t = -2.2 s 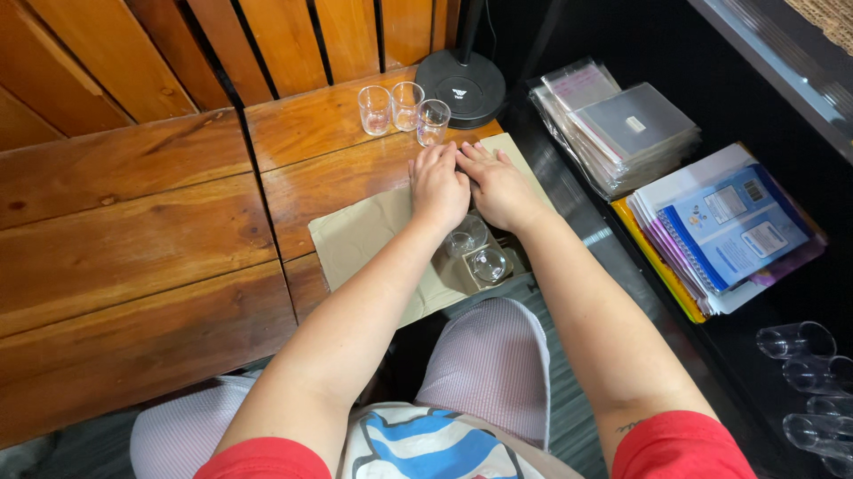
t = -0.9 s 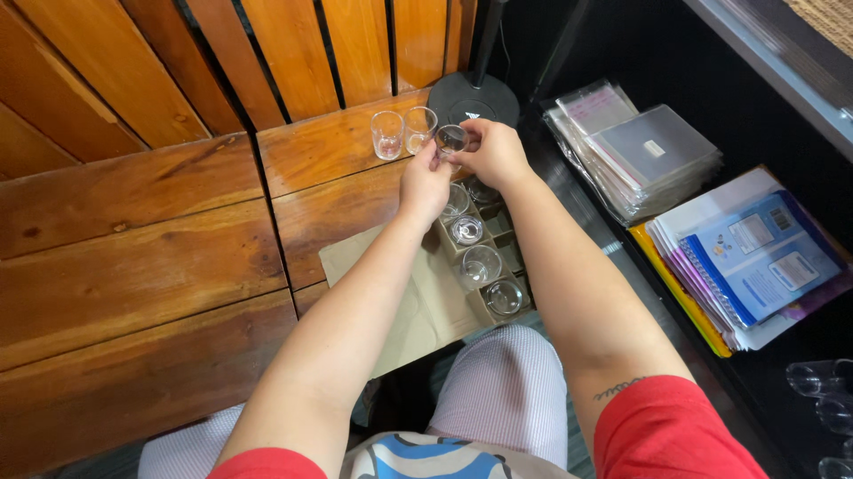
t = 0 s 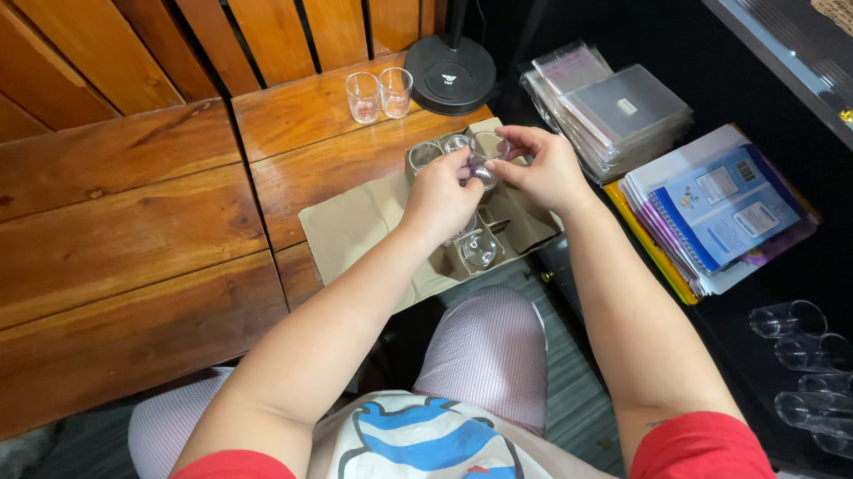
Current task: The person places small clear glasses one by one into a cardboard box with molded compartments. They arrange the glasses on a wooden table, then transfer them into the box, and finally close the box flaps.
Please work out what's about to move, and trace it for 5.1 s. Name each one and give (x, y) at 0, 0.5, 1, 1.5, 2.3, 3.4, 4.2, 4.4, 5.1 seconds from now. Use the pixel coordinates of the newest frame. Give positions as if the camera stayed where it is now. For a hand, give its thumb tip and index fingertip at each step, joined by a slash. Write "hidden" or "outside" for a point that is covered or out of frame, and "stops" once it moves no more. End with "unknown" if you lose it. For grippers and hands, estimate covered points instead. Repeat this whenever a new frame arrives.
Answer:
small clear glass: (485, 165) (481, 164) (476, 177) (475, 180) (473, 178) hidden hidden (481, 177) (481, 177)
small clear glass: (363, 97) (363, 97) (363, 97) (363, 97) (363, 97) (360, 91) (509, 143) (524, 158) (516, 199)
left hand: (475, 181)/(467, 148) (471, 177)/(463, 151) (468, 201)/(460, 177) (470, 208)/(459, 178) (450, 177)/(448, 158) (378, 110)/(350, 83) (517, 158)/(483, 124) (523, 178)/(493, 148) (483, 217)/(480, 198)
right hand: (491, 167)/(499, 130) (484, 166)/(493, 130) (479, 195)/(485, 157) (480, 199)/(481, 158) (480, 175)/(479, 139) (379, 114)/(384, 84) (532, 149)/(522, 128) (547, 161)/(540, 142) (517, 200)/(529, 166)

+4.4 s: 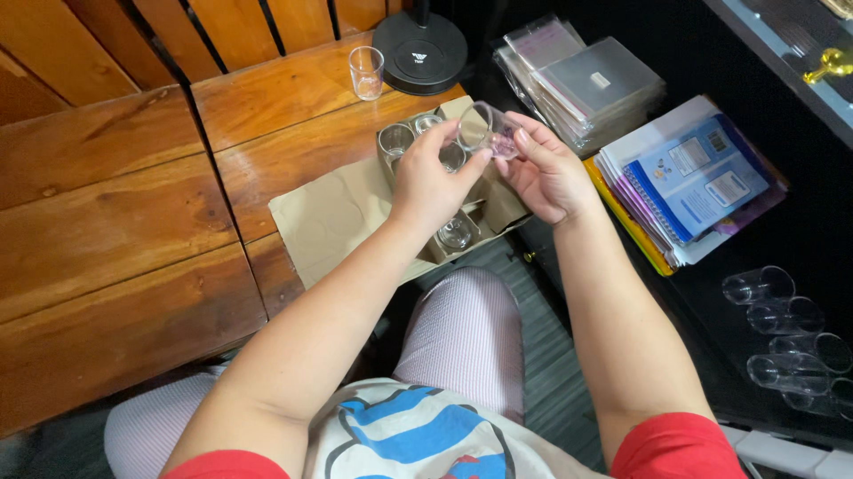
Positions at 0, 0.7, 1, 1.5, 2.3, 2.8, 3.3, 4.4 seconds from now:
small clear glass: (488, 130) (483, 173) (500, 159) (499, 157) (487, 166) (483, 183) (471, 186) hidden
left hand: (490, 152)/(459, 123) (454, 196)/(450, 176) (475, 209)/(464, 200) (468, 202)/(466, 205) (452, 188)/(453, 184) (447, 187)/(448, 186) (449, 195)/(451, 179) (482, 207)/(473, 182)
right hand: (514, 135)/(508, 115) (486, 176)/(497, 141) (517, 155)/(522, 134) (517, 152)/(522, 133) (496, 162)/(505, 134) (479, 193)/(478, 156) (467, 207)/(463, 180) (491, 205)/(500, 161)

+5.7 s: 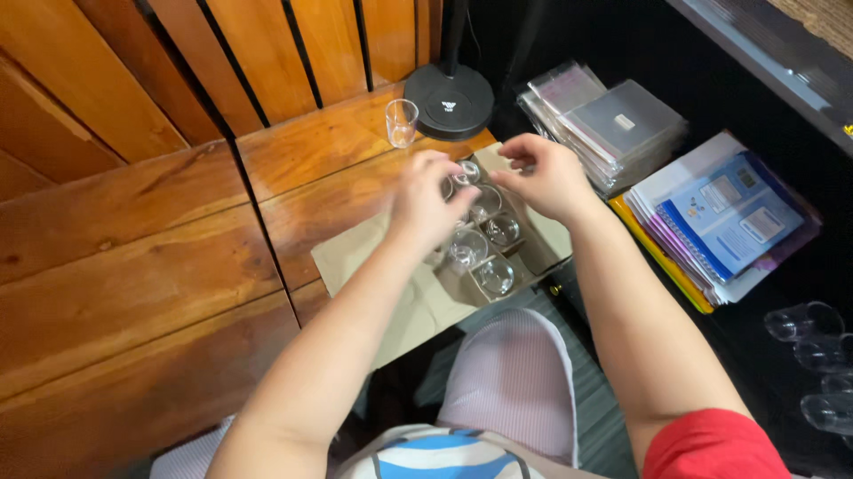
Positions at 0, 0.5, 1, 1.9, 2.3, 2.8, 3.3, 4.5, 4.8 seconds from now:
small clear glass: (401, 122) (399, 122) (423, 99) (542, 248) (529, 262) (535, 261) hidden (526, 257) (526, 257)
left hand: (471, 194)/(459, 174) (392, 134)/(377, 113) (419, 120)/(408, 87) (531, 273)/(528, 235) (522, 288)/(518, 243) (521, 293)/(522, 240) (517, 289)/(519, 241) (333, 221)/(319, 224) (369, 234)/(369, 228)
right hand: (494, 179)/(504, 153) (403, 137)/(417, 101) (421, 124)/(430, 87) (532, 274)/(557, 227) (523, 287)/(544, 243) (523, 287)/(541, 242) (530, 274)/(537, 248) (562, 240)/(564, 227) (554, 239)/(559, 227)

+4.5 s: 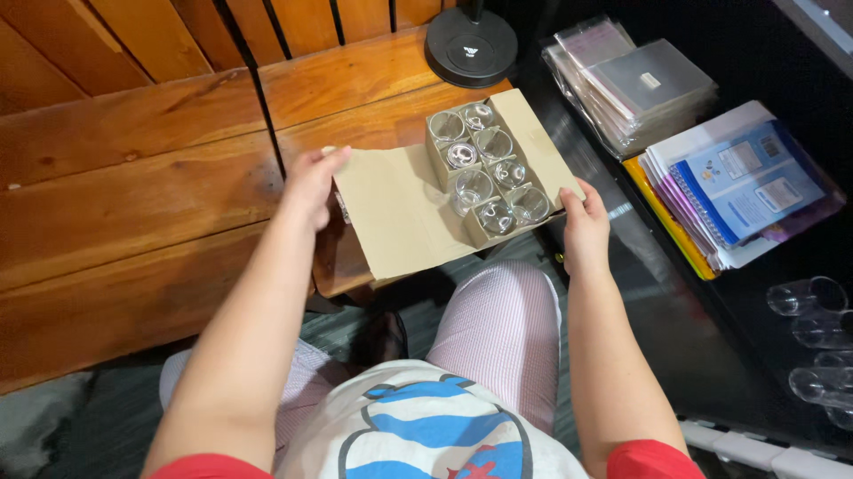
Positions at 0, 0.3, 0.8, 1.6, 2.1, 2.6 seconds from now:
cardboard box with compartments: (476, 176) (478, 176) (496, 170) (480, 170) (323, 184) (154, 200)
left hand: (343, 148)/(330, 153) (376, 164)/(378, 163) (503, 133)/(476, 168) (488, 195)/(432, 135) (331, 209)/(273, 150) (163, 227)/(131, 212)
right hand: (567, 189)/(570, 177) (558, 186)/(565, 176) (552, 192)/(559, 182) (529, 185)/(539, 168) (362, 220)/(384, 184) (203, 266)/(219, 196)

